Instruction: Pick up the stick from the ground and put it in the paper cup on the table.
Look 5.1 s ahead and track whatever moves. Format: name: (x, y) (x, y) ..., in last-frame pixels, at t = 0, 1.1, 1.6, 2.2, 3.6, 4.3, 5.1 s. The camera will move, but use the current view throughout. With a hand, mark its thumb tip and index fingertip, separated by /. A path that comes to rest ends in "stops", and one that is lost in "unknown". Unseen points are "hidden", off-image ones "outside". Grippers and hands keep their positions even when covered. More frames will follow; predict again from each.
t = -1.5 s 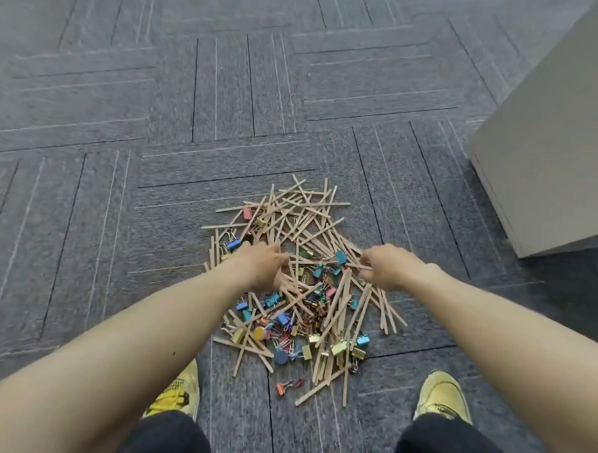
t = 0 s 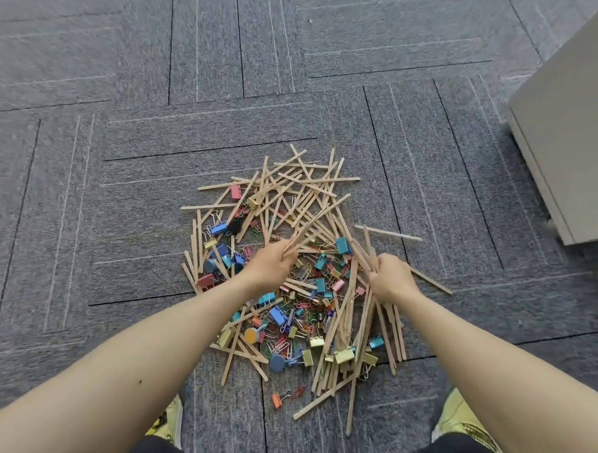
bundle of wooden sticks: (301, 234) (266, 199) (267, 168) (262, 196) (221, 177) (224, 199) (219, 223)
bundle of wooden sticks: (374, 266) (381, 228) (375, 216) (366, 242) (335, 191) (317, 198) (330, 220)
left hand: (297, 254)/(295, 266) (269, 208)/(270, 219) (258, 187)/(258, 183) (273, 205)/(263, 207) (224, 187)/(223, 185) (228, 202)/(225, 206) (234, 226)/(232, 228)
right hand: (371, 272)/(373, 274) (387, 233)/(382, 243) (343, 229)/(382, 220) (351, 237)/(356, 241) (313, 188)/(334, 204) (308, 195)/(317, 201) (316, 212)/(319, 222)

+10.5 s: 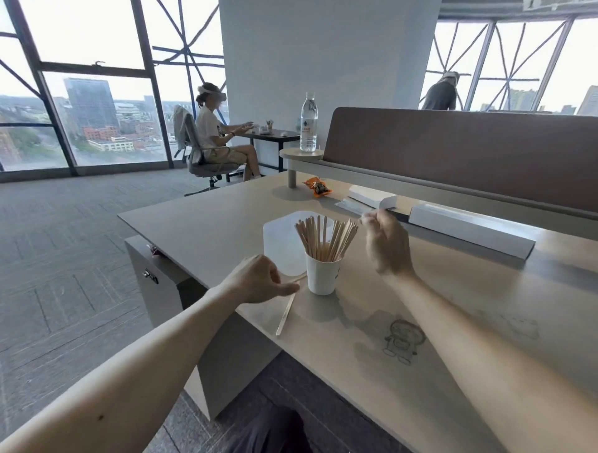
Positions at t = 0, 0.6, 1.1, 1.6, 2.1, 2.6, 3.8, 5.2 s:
bundle of wooden sticks: (314, 243) (319, 243) (342, 245) (337, 247) (325, 249) (327, 249) hidden hidden
bundle of wooden sticks: (335, 244) (340, 243) (363, 246) (359, 248) (346, 249) (347, 248) hidden hidden
white paper cup: (323, 273) (326, 274) (349, 276) (344, 278) (331, 281) (331, 281) hidden hidden
few wooden sticks: (288, 308) (290, 283) (307, 277) (284, 271) (313, 180) (330, 240) hidden hidden
left hand: (296, 285)/(270, 292) (289, 287)/(285, 287) (306, 277)/(298, 277) (278, 269)/(272, 278) (319, 205)/(318, 199) (332, 234)/(327, 227) outside outside
right hand: (367, 215)/(358, 226) (310, 279)/(327, 261) (335, 282)/(347, 262) (331, 287)/(339, 271) (318, 291)/(327, 279) (321, 284)/(338, 271) outside outside

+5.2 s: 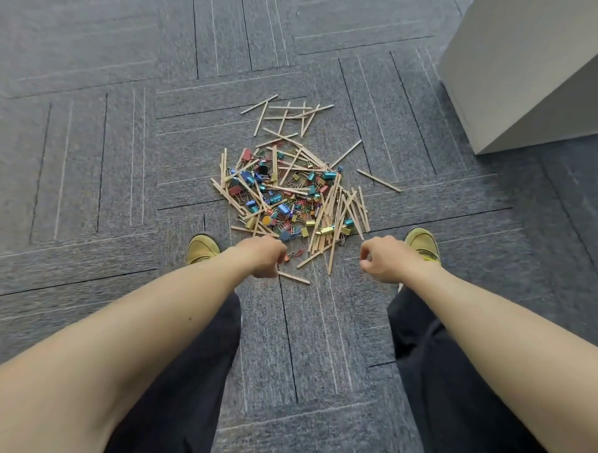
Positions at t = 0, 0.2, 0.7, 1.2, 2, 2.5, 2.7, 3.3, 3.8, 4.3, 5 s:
handful of wooden stir sticks: (292, 276) (292, 276) (293, 274) (303, 213) (328, 205) (321, 193) (319, 192) (312, 204) (320, 205) (324, 211) (325, 219)
handful of wooden stir sticks: hidden hidden (357, 206) (357, 206) (362, 209) (360, 206) (363, 200) (331, 211) (338, 212) (356, 202) (355, 201)
left hand: (276, 271)/(281, 260) (280, 271)/(285, 263) (281, 265)/(282, 268) (317, 212)/(312, 213) (328, 215)/(322, 217) (322, 198)/(321, 201) (321, 188)/(317, 196) (319, 214)/(325, 212) (324, 218)/(332, 215) (329, 209)/(316, 215) (325, 216)/(324, 223)
right hand: (359, 262)/(360, 263) (350, 244)/(352, 245) (357, 224)/(362, 227) (362, 221)/(365, 223) (354, 210)/(368, 204) (362, 208)/(365, 207) (363, 200)/(364, 205) (326, 208)/(334, 211) (328, 204)/(333, 212) (348, 188)/(346, 195) (344, 187)/(344, 192)

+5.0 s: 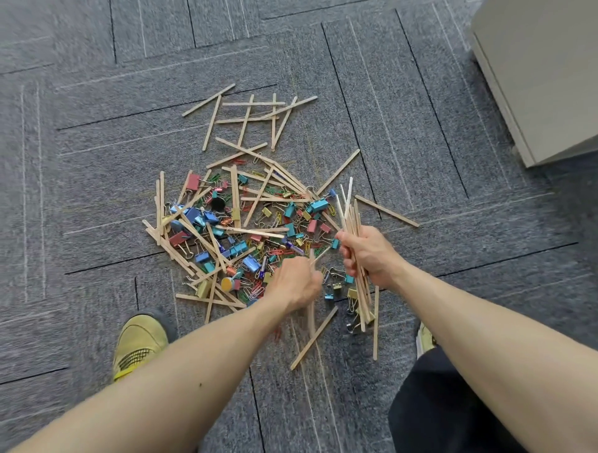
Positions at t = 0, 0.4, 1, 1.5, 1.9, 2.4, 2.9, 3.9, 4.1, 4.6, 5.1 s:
handful of wooden stir sticks: (311, 280) (269, 251) (279, 207) (317, 168) (326, 169) (329, 175) (336, 173) (309, 158) (279, 144) (243, 129) (245, 99)
handful of wooden stir sticks: (356, 257) (336, 257) (367, 267) (389, 245) (395, 234) (410, 219) (406, 210) (399, 206) (378, 201) (345, 189) (339, 183)
left hand: (311, 272)/(310, 285) (277, 238)/(278, 247) (298, 198)/(290, 217) (335, 171)/(327, 173) (338, 179)/(330, 181) (322, 184)/(325, 189) (333, 174)/(332, 179) (320, 151)/(314, 172) (290, 135)/(288, 157) (250, 126)/(256, 138) (263, 112)/(240, 98)
right hand: (337, 234)/(338, 241) (309, 242)/(319, 256) (332, 244)/(345, 256) (361, 224)/(365, 237) (374, 207)/(367, 206) (391, 200)/(393, 209) (384, 208)/(398, 208) (375, 188)/(379, 199) (354, 182)/(355, 194) (317, 166)/(313, 175) (315, 167)/(308, 167)

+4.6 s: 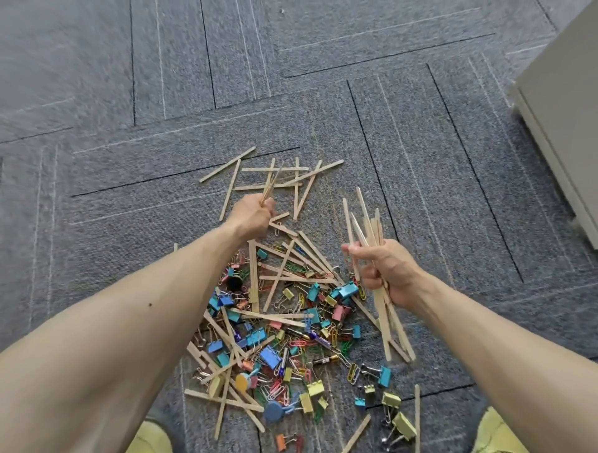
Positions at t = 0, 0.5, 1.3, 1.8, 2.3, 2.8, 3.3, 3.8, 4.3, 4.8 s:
handful of wooden stir sticks: (263, 201) (265, 166) (304, 179) (307, 191) (303, 158) outside hidden hidden hidden hidden
handful of wooden stir sticks: (378, 276) (372, 268) (372, 260) (378, 251) (401, 207) outside hidden hidden hidden hidden
left hand: (271, 198)/(276, 210) (285, 180)/(260, 164) (315, 192)/(295, 178) (311, 193)/(302, 198) (314, 162)/(320, 160) outside unknown
right hand: (347, 251)/(341, 255) (343, 249)/(336, 248) (346, 243)/(338, 242) (353, 234)/(345, 236) (364, 170)/(373, 191) outside unknown

